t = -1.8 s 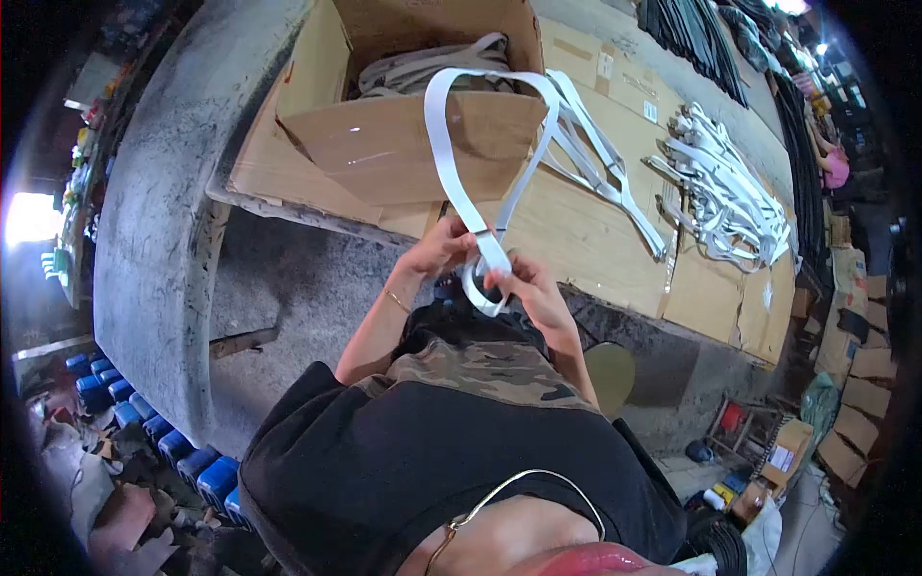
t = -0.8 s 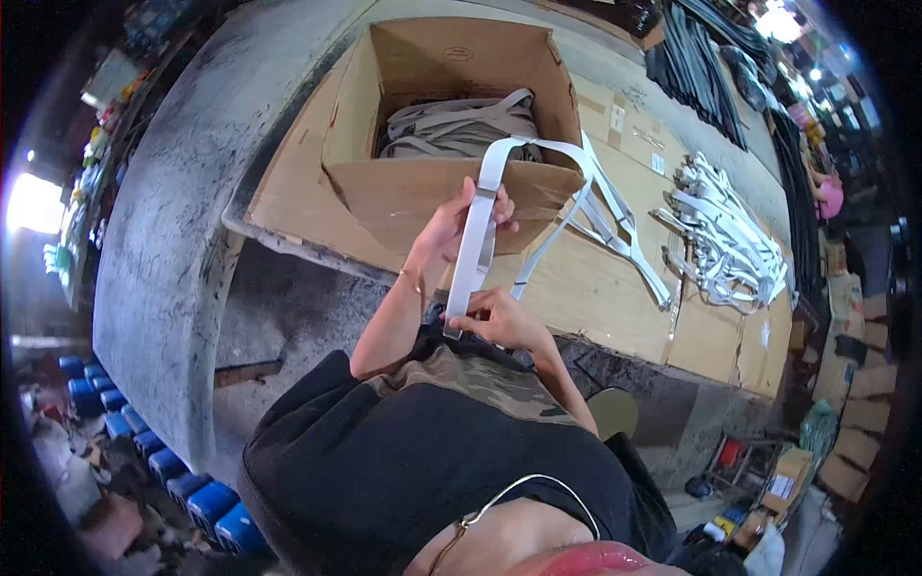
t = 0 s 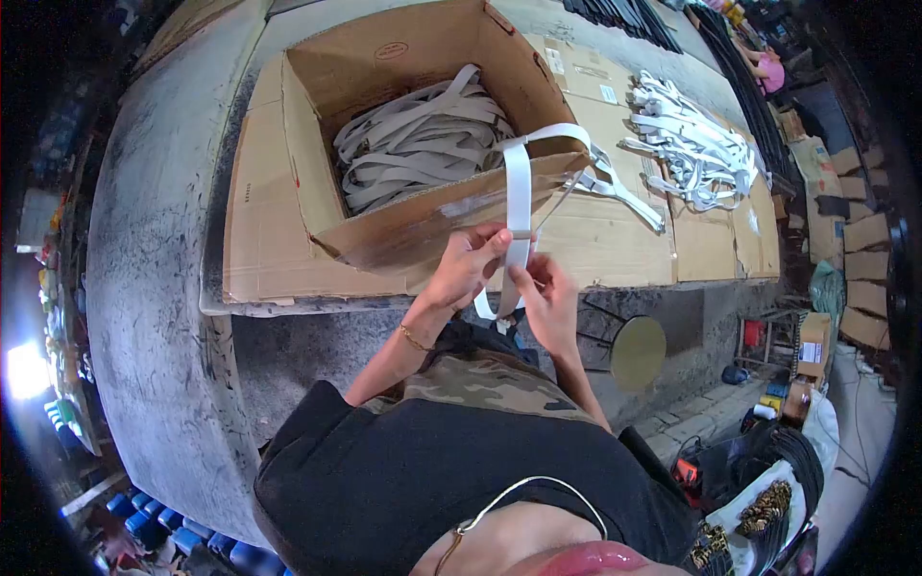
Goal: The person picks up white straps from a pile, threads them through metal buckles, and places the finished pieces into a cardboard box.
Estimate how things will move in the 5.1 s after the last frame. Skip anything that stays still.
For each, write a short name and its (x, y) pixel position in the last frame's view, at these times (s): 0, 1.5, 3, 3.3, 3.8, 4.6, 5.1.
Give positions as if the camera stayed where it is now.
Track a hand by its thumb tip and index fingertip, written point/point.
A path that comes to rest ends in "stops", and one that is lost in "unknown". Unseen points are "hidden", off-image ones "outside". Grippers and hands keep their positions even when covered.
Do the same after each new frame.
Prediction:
white Y-shaped suspender strap: (519, 194) (513, 182) (554, 199) (571, 196) (573, 199) (610, 190) (590, 161)
left hand: (506, 231)/(524, 234) (502, 216)/(496, 205) (608, 279)/(608, 273) (613, 272)/(614, 260) (629, 265)/(623, 243) (617, 214)/(617, 199) (590, 173)/(592, 155)
right hand: (520, 263)/(522, 263) (516, 221)/(518, 214) (623, 274)/(618, 264) (636, 272)/(637, 263) (637, 278)/(631, 267) (645, 242)/(636, 241) (659, 241)/(655, 242)

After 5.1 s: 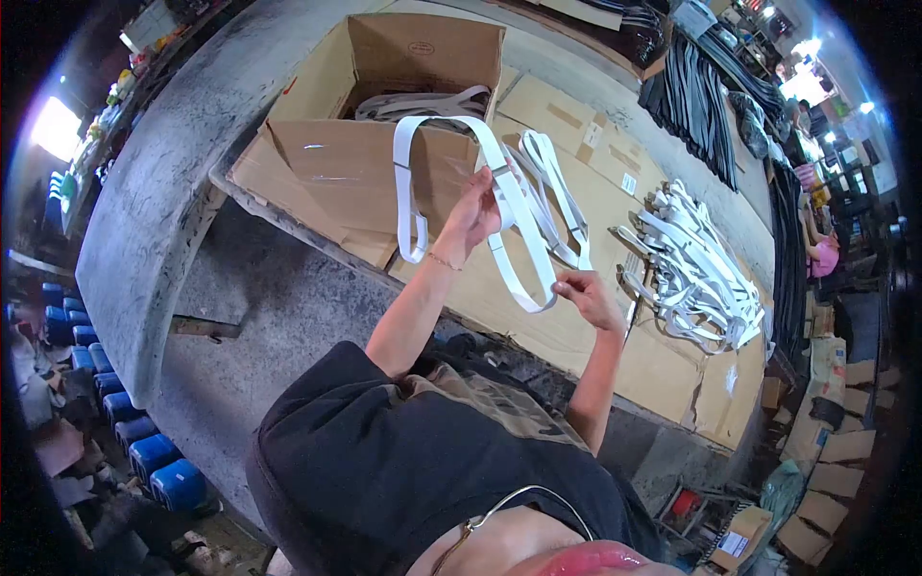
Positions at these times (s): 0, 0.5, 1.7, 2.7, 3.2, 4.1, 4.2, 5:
white Y-shaped suspender strap: (497, 164) (493, 151) (493, 169) (490, 157) (486, 152) (422, 184) (425, 182) (470, 176)
left hand: (484, 167)/(506, 163) (501, 178)/(510, 172) (488, 197)/(499, 183) (495, 174)/(505, 174) (500, 182)/(500, 184) (407, 214)/(408, 213) (409, 213)/(410, 212) (474, 207)/(489, 210)
right hand: (555, 285)/(553, 287) (514, 179)/(517, 179) (517, 200)/(515, 209) (518, 179)/(515, 186) (519, 179)/(511, 184) (444, 221)/(448, 225) (447, 221)/(450, 224) (484, 218)/(482, 228)

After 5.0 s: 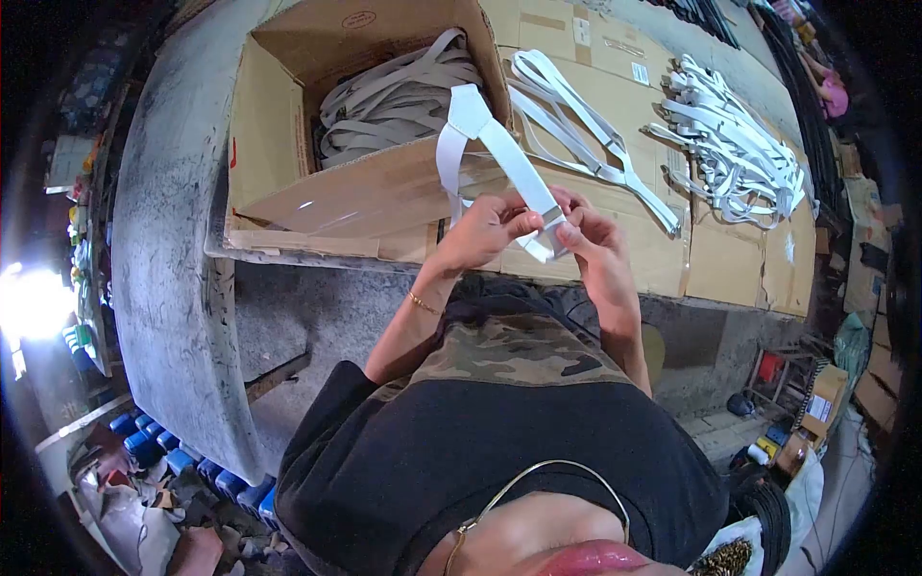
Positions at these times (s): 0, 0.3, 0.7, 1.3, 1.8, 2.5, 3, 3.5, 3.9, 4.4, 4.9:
white Y-shaped suspender strap: (519, 173) (519, 171) (526, 164) (525, 162) (509, 161) (568, 225) (646, 273) (600, 374) (609, 442) (593, 489) (608, 462)
left hand: (542, 216)/(554, 203) (550, 232)/(558, 203) (563, 222)/(568, 188) (557, 209)/(559, 185) (559, 194)/(553, 181) (667, 245)/(660, 230) (696, 293)/(666, 272) (597, 383)/(588, 360) (597, 434)/(580, 411) (604, 529)/(605, 520) (627, 520)/(624, 511)
right hand: (560, 227)/(560, 237) (575, 219)/(573, 232) (572, 205)/(574, 212) (563, 197)/(554, 186) (556, 188)/(552, 184) (641, 259)/(619, 256) (683, 320)/(676, 319) (681, 449)/(679, 444) (678, 513)/(679, 507) (636, 532)/(635, 533) (635, 472)/(636, 468)

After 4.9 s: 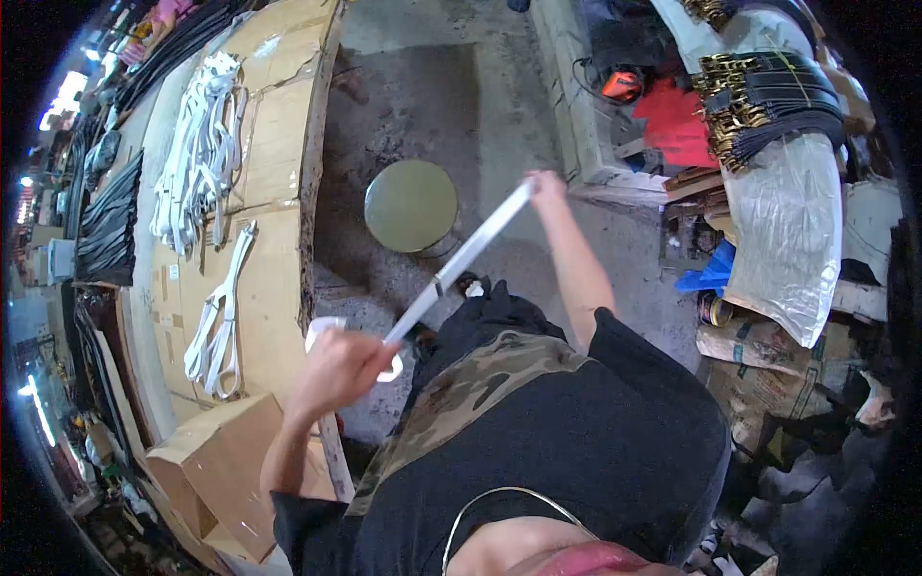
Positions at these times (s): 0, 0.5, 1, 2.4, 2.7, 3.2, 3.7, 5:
white Y-shaped suspender strap: (432, 292) (420, 285) (437, 282) (503, 290) (503, 288) (511, 333) (491, 281) (368, 242)
left hand: (393, 350)/(370, 366) (379, 248)/(387, 263) (426, 299)/(407, 303) (500, 313)/(483, 323) (497, 314)/(483, 325) (476, 388)/(457, 402) (465, 326)/(447, 342) (344, 332)/(336, 318)
right hand: (538, 168)/(533, 166) (452, 282)/(454, 295) (448, 267)/(436, 270) (575, 179)/(568, 181) (583, 174)/(575, 176) (647, 165)/(642, 162) (589, 158)/(581, 162) (375, 132)/(370, 127)

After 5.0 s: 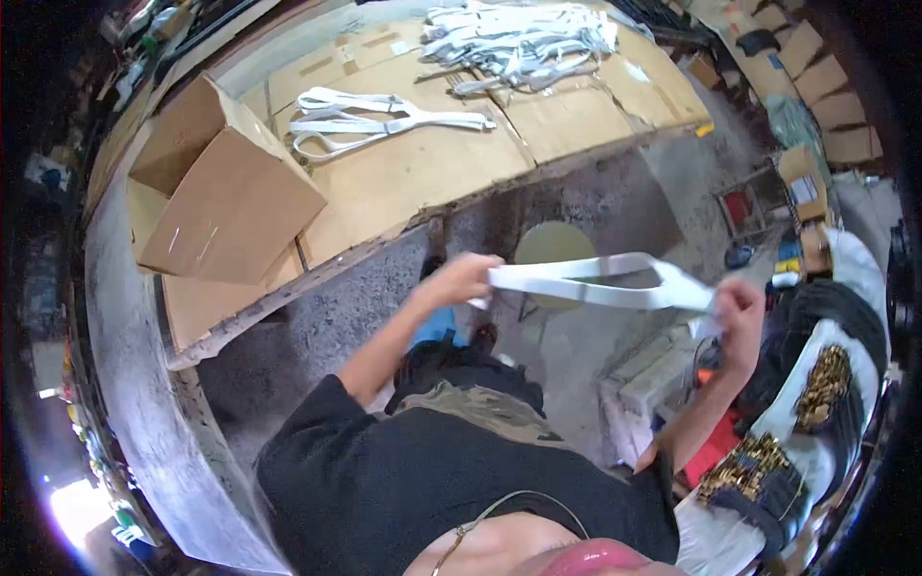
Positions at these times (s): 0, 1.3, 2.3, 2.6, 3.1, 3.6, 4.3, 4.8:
white Y-shaped suspender strap: (612, 295) (384, 107) (370, 117) stops
white Y-shaped suspender strap: hidden hidden hidden hidden (584, 3) outside outside (229, 172)
left hand: (488, 283)/(497, 270) (330, 110)/(321, 88) (438, 124)/(433, 130) (425, 144)/(421, 151) (417, 131)/(413, 138) outside (412, 68)/(410, 66) (251, 193)/(290, 182)
right hand: (717, 295)/(710, 282) (460, 109)/(463, 101) (545, 36)/(548, 41) (577, 23)/(581, 31) outside/(590, 0) outside outside (181, 109)/(183, 102)

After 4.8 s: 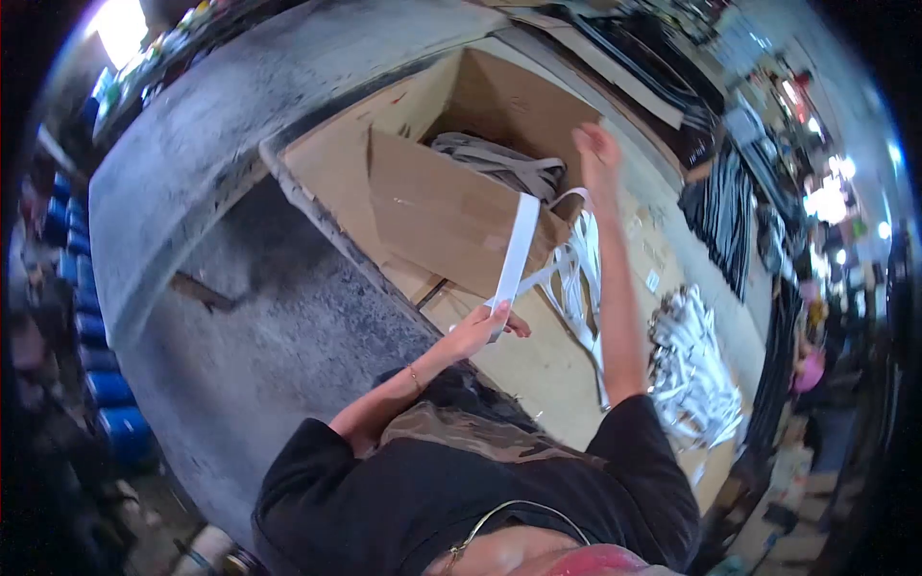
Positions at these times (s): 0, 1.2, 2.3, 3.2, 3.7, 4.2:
white Y-shaped suspender strap: (519, 248) (515, 265) (494, 234) (525, 248) (524, 244) (535, 239)
left hand: (506, 302)/(524, 331) (530, 347)/(547, 337) (526, 312)/(532, 296) (533, 307)/(538, 293) (532, 293)/(534, 283) (545, 288)/(553, 290)
right hand: (577, 137)/(582, 130) (543, 353)/(544, 347) (549, 309)/(541, 316) (561, 317)/(549, 326) (562, 325)/(548, 336) (552, 314)/(548, 321)

